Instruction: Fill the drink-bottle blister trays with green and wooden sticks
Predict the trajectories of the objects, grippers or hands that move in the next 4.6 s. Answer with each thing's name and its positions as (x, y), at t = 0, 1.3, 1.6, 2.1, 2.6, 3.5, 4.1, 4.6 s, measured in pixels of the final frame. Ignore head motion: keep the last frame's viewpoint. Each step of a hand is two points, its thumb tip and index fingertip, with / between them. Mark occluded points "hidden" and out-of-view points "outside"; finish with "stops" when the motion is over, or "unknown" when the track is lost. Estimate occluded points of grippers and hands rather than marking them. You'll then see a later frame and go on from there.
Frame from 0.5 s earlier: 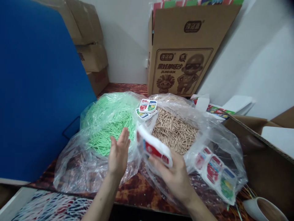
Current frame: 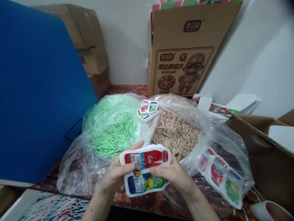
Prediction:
stack of drink-bottle printed packs: (145, 170) (144, 178) (150, 173) (144, 166) (130, 160) (141, 156) (149, 156) (148, 153)
left hand: (137, 164)/(142, 142) (140, 172)/(141, 154) (148, 179)/(141, 151) (133, 167)/(132, 145) (121, 154)/(137, 142) (109, 138)/(127, 129) (141, 169)/(140, 152) (151, 170)/(141, 151)
right hand: (150, 170)/(146, 155) (148, 171)/(147, 166) (151, 164)/(152, 166) (149, 159)/(145, 155) (139, 165)/(134, 158) (141, 163)/(137, 159) (151, 149)/(153, 146) (150, 153)/(150, 152)

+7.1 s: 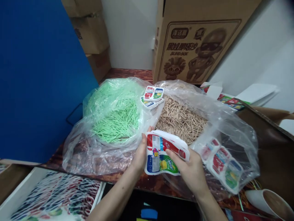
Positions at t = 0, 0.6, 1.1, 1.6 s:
stack of drink-bottle printed packs: (166, 153) (161, 161) (169, 161) (168, 148)
left hand: (142, 132)/(152, 126) (136, 138)/(153, 133) (167, 162)/(165, 141) (137, 149)/(133, 137)
right hand: (166, 149)/(166, 144) (164, 155)/(161, 147) (161, 163)/(160, 155) (171, 147)/(172, 142)

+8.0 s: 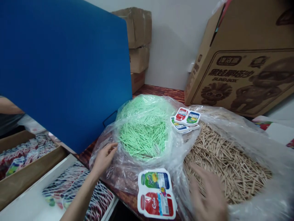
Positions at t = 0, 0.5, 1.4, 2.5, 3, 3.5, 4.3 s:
stack of drink-bottle printed packs: (156, 193) (156, 193) (156, 193) (164, 193) (158, 184) (157, 190) (157, 193)
small bunch of green sticks: hidden hidden (146, 139) (190, 189) (187, 213) stops
left hand: (116, 148)/(118, 146) (117, 161)/(119, 157) (125, 154)/(126, 151) (163, 206)/(167, 180) (168, 206)/(168, 180) (153, 172)/(150, 169) (151, 171)/(147, 172)
right hand: (178, 175)/(174, 164) (132, 141)/(131, 139) (140, 136)/(140, 138) (185, 191)/(180, 188) (184, 211)/(178, 211) (185, 209)/(177, 207) (184, 212)/(176, 207)

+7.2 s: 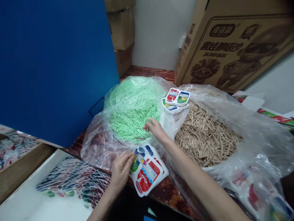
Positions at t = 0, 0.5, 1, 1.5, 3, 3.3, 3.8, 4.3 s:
single drink-bottle printed pack: (144, 172) (156, 179) (164, 173) (169, 174) (176, 183) (169, 184) (165, 186) (168, 181)
small bunch of green sticks: (148, 124) (167, 142) (169, 148) hidden hidden hidden hidden hidden
left hand: (133, 157)/(136, 159) (150, 157)/(152, 162) (155, 154)/(157, 156) (156, 154)/(160, 155) (173, 183)/(170, 178) (166, 180)/(165, 180) (161, 174)/(159, 176) (169, 176)/(165, 174)
right hand: (146, 125)/(143, 126) (167, 135)/(166, 135) (172, 149)/(167, 140) (171, 151)/(166, 149) (180, 168)/(173, 171) (176, 173)/(170, 177) (164, 174)/(157, 170) (174, 164)/(183, 177)

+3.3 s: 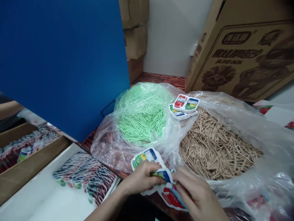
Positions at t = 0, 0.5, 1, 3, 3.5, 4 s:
single drink-bottle printed pack: (169, 187) (164, 187) (168, 184) hidden hidden (159, 161)
small bunch of wooden-brown sticks: hidden hidden hidden hidden (227, 131) (236, 134)
left hand: (167, 182)/(165, 183) (161, 176)/(160, 177) (169, 179)/(166, 177) unknown
right hand: (176, 176)/(170, 180) (164, 175)/(157, 170) (175, 168)/(184, 182) unknown

